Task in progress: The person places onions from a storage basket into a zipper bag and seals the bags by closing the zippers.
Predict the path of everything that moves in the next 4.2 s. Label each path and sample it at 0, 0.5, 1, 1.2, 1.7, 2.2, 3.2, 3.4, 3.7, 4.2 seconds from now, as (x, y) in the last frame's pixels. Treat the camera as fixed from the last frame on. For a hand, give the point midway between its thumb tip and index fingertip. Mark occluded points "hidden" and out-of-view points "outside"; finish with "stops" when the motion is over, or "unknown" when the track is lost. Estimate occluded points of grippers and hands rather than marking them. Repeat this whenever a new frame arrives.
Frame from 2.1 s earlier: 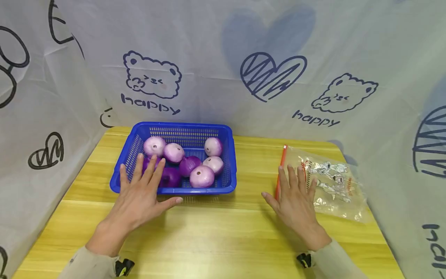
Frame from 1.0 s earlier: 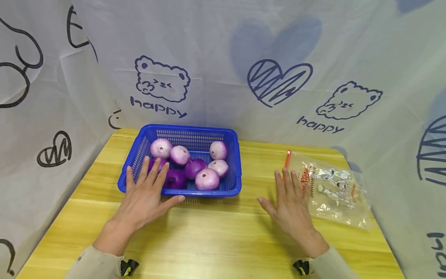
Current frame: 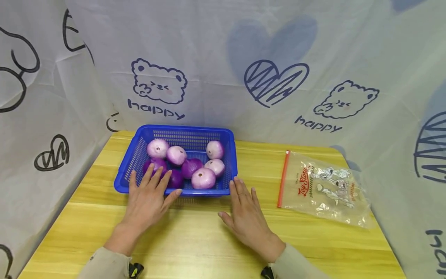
blue plastic basket: (178, 160) (163, 151) (148, 150) (146, 148) (142, 147) stops
clear bag with red zipper: (324, 188) (324, 188) (324, 188) (324, 188) (324, 188) (324, 188) (324, 188) (324, 187) (323, 187) (303, 183)
pale purple onion: (203, 179) (187, 169) (173, 165) (170, 164) (164, 163) stops
dark purple onion: (192, 167) (177, 159) (164, 156) (161, 155) (157, 153) stops
left hand: (176, 178) (162, 172) (146, 167) (142, 165) (132, 161) (132, 160) (221, 192) (227, 195) (230, 195) unknown
right hand: (224, 195) (212, 185) (199, 177) (196, 177) (194, 175) (227, 172) (287, 173) (286, 176) (278, 178) (259, 188)

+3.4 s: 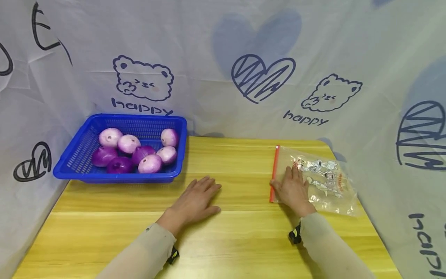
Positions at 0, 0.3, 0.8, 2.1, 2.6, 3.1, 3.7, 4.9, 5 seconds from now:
clear bag with red zipper: (314, 181) (312, 180) (293, 178) (277, 186) (277, 186) (277, 182) (276, 181) (258, 186) (257, 186)
right hand: (277, 171) (269, 174) (251, 185) (237, 186) (236, 182) (239, 185) (241, 178) (240, 172) (241, 170)

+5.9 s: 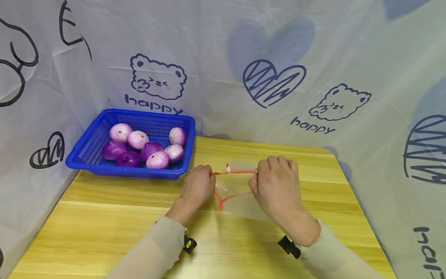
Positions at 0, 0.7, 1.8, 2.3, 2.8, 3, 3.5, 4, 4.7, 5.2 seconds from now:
clear bag with red zipper: (249, 190) (252, 193) (248, 195) (251, 194) (256, 192) (258, 189) (264, 186) stops
left hand: (212, 174) (220, 179) (212, 177) (214, 179) (217, 177) (210, 176) (164, 158) (152, 151) (160, 153) (163, 156)
right hand: (259, 174) (252, 177) (251, 180) (248, 179) (247, 176) stops

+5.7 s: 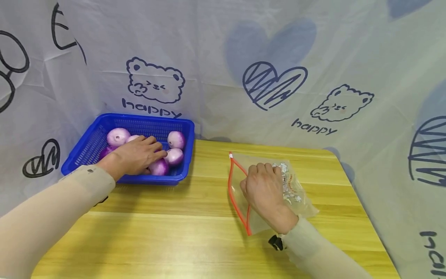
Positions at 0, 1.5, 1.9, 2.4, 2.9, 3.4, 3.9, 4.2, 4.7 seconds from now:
clear bag with red zipper: (269, 194) (270, 194) (269, 192) (268, 189) (265, 187) (264, 186) (260, 187) stops
pale purple onion: (157, 167) (161, 146) (163, 142) (173, 142) (194, 152) (222, 170) (236, 175) (240, 181) (249, 184)
left hand: (160, 163) (162, 143) (162, 141) (171, 142) (190, 151) (215, 167) (230, 173) (235, 177) (236, 181)
right hand: (250, 179) (252, 178) (253, 175) (255, 173) (255, 171) (254, 170) (253, 168) (253, 168) (257, 167)

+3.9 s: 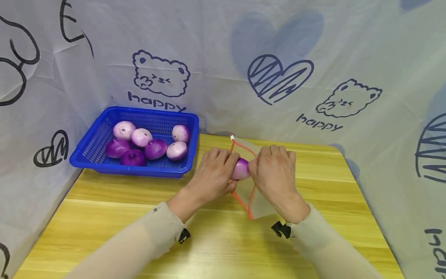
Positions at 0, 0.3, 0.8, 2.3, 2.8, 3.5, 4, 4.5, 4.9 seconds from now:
pale purple onion: (240, 169) (244, 175) (253, 177) hidden hidden hidden hidden hidden hidden
left hand: (234, 167) (239, 172) (240, 175) (153, 136) (151, 141) (159, 145) stops
right hand: (257, 162) (257, 162) (261, 161) (257, 169) (255, 171) stops

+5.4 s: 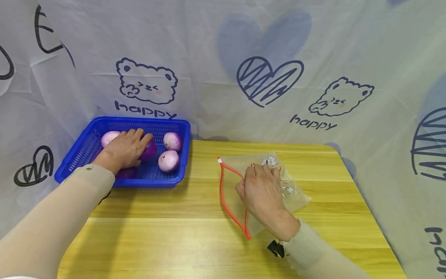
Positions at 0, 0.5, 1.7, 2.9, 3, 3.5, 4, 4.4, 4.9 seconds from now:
clear bag with red zipper: (261, 194) (262, 195) (260, 189) (255, 181) (254, 180) (254, 182) (255, 182) (254, 179) (255, 184)
dark purple onion: (148, 149) (144, 139) (164, 132) (233, 171) (235, 175) (240, 194) (241, 193) (245, 183) (248, 184)
left hand: (148, 148) (145, 136) (159, 129) (227, 164) (230, 166) (238, 182) (237, 179) (231, 173) (216, 169)
right hand: (247, 181) (247, 182) (254, 172) (255, 159) (255, 159) (253, 158) (255, 157) (257, 158) (257, 163)

